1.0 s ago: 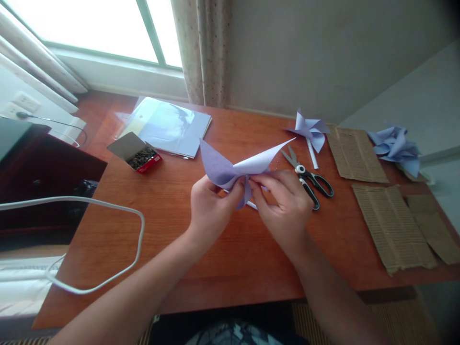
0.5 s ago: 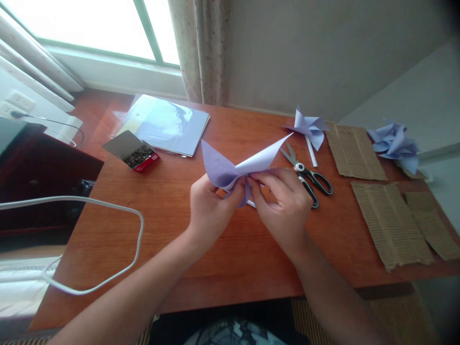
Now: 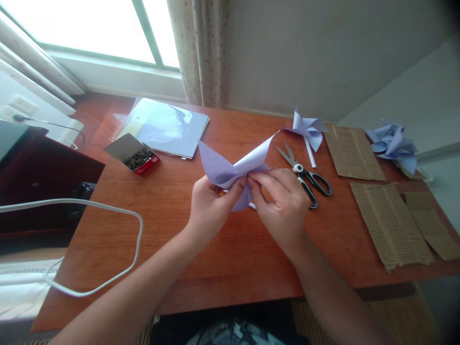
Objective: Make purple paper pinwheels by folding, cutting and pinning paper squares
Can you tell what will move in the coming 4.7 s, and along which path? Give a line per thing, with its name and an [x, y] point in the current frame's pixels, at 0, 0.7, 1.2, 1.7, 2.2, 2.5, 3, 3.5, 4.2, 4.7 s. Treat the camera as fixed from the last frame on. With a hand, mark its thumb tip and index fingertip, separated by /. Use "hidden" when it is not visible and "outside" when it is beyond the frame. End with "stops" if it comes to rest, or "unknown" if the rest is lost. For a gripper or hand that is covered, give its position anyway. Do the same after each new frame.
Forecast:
purple paper pinwheel head: [239, 174] [215, 151] [225, 153] [263, 214] [268, 222] [268, 221] [268, 215] [267, 214] [275, 232] [274, 228]
rolled purple paper stick: [252, 206] [234, 186] [261, 204] [264, 198] [267, 191] [264, 192] [262, 193] [262, 193] [271, 206] [269, 209]
small metal thumbtack: [247, 175] [215, 152] [222, 158] hidden hidden hidden hidden hidden hidden hidden
left hand: [248, 181]/[244, 183] [217, 155]/[214, 152] [225, 159]/[224, 160] [267, 218]/[266, 215] [265, 216]/[270, 214] [256, 206]/[264, 209] [259, 201]/[261, 204] [253, 203]/[261, 202] [264, 216]/[269, 215] [262, 212]/[266, 212]
right hand: [253, 180]/[248, 179] [235, 189]/[234, 191] [251, 179]/[247, 180] unknown

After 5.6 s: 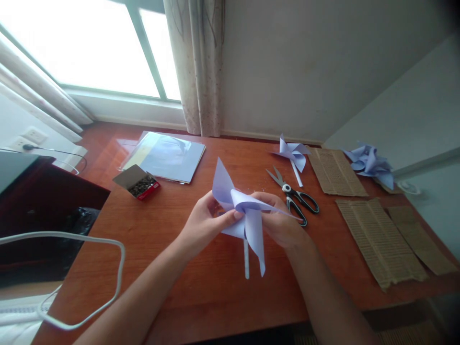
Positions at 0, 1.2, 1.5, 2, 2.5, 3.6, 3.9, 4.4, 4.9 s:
purple paper pinwheel head: [243, 208] [239, 184] [233, 184] [234, 183] [234, 175] [223, 173] [221, 165] [213, 165] [224, 165]
rolled purple paper stick: [246, 251] hidden hidden [236, 228] [244, 216] [238, 222] [240, 211] [234, 209] [229, 207]
left hand: [247, 215]/[239, 199] [235, 208]/[238, 189] [231, 203]/[234, 185] [232, 209]/[238, 183] [222, 205]/[231, 173] [225, 201]/[223, 176] [226, 202]/[221, 170] [221, 199]/[221, 176] [216, 209]/[220, 169]
right hand: [244, 215]/[243, 212] [242, 200]/[239, 193] [234, 204]/[231, 194] [235, 203]/[235, 197] [238, 199]/[234, 189] [231, 205]/[225, 187] [233, 200]/[228, 193] [231, 204]/[225, 193] [230, 202]/[224, 202]

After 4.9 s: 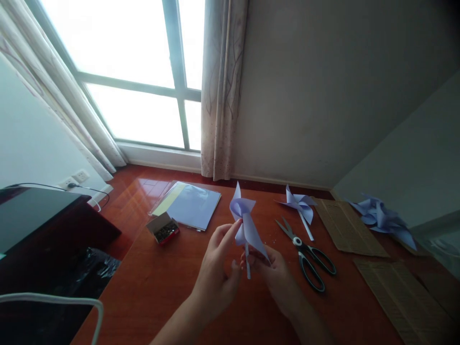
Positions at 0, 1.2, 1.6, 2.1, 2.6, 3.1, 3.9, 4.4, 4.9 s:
rolled purple paper stick: [247, 259] [249, 260] [251, 258] [252, 259] [253, 260] [254, 261] [258, 266] [257, 271] [257, 267]
left hand: [236, 260]/[242, 223] [234, 261]/[238, 224] [237, 263]/[240, 224] [238, 277]/[239, 226] [237, 276]/[239, 233] [236, 271]/[236, 223] [230, 263]/[231, 222] stops

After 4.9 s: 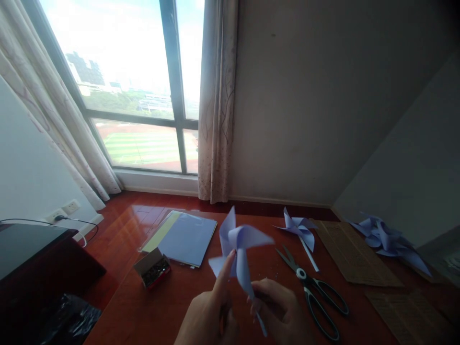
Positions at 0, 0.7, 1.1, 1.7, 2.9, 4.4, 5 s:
purple paper pinwheel head: [237, 248] [238, 248] [237, 249] [254, 236] [231, 262] [369, 311] [362, 309]
rolled purple paper stick: [258, 314] [261, 317] [255, 305] [264, 289] [249, 324] outside outside
small metal thumbtack: hidden hidden hidden [254, 235] [231, 262] [370, 310] [362, 307]
black and white scissors: [305, 280] [305, 280] [305, 280] [305, 280] [305, 280] [305, 280] [292, 285]
left hand: [227, 311]/[230, 256] [227, 313]/[229, 257] [228, 309]/[231, 253] [223, 292]/[219, 249] [233, 276]/[229, 269] outside/[344, 343] [321, 318]/[321, 319]
right hand: [251, 298]/[245, 299] [252, 296]/[249, 308] [251, 297]/[248, 307] [266, 281]/[259, 275] [245, 313]/[240, 305] outside outside

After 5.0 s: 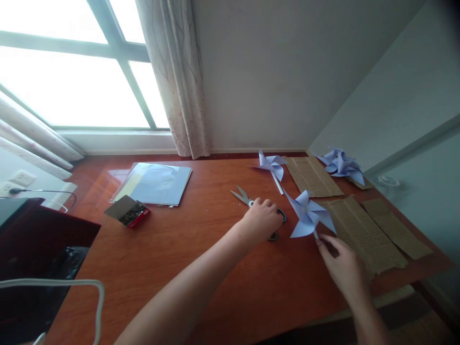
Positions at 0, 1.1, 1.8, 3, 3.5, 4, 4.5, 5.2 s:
purple paper pinwheel head: [307, 213] [294, 216] stops
rolled purple paper stick: [316, 237] [309, 236] [288, 241] [316, 246] stops
small metal thumbtack: [307, 212] [294, 215] stops
black and white scissors: [257, 207] [172, 250] [150, 248] [143, 245] stops
left hand: [275, 222]/[276, 223] [187, 285]/[190, 288] [141, 281]/[140, 280] unknown
right hand: [319, 242]/[318, 239] [316, 243]/[314, 238] [292, 240]/[283, 235] [242, 244]/[235, 245] stops

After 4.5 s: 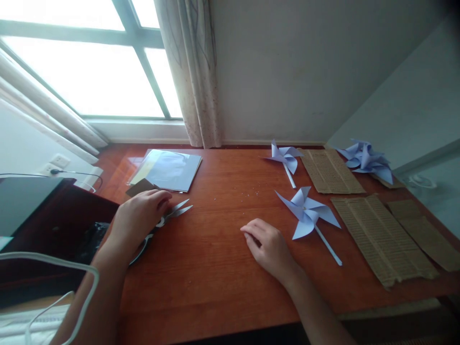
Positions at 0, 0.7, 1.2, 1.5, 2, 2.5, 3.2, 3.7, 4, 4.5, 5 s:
left hand: [172, 199]/[171, 203] [221, 220]/[226, 220] [241, 232]/[249, 227] [241, 230]/[249, 226] stops
right hand: [248, 234]/[240, 235] [249, 234]/[240, 234] [250, 231]/[243, 233] [249, 230]/[243, 232] [249, 230]/[243, 232] [249, 230]/[243, 233] [250, 230]/[242, 233] [251, 230]/[244, 232] [314, 196]/[312, 193] [304, 207]/[307, 208] [300, 208]/[302, 205]

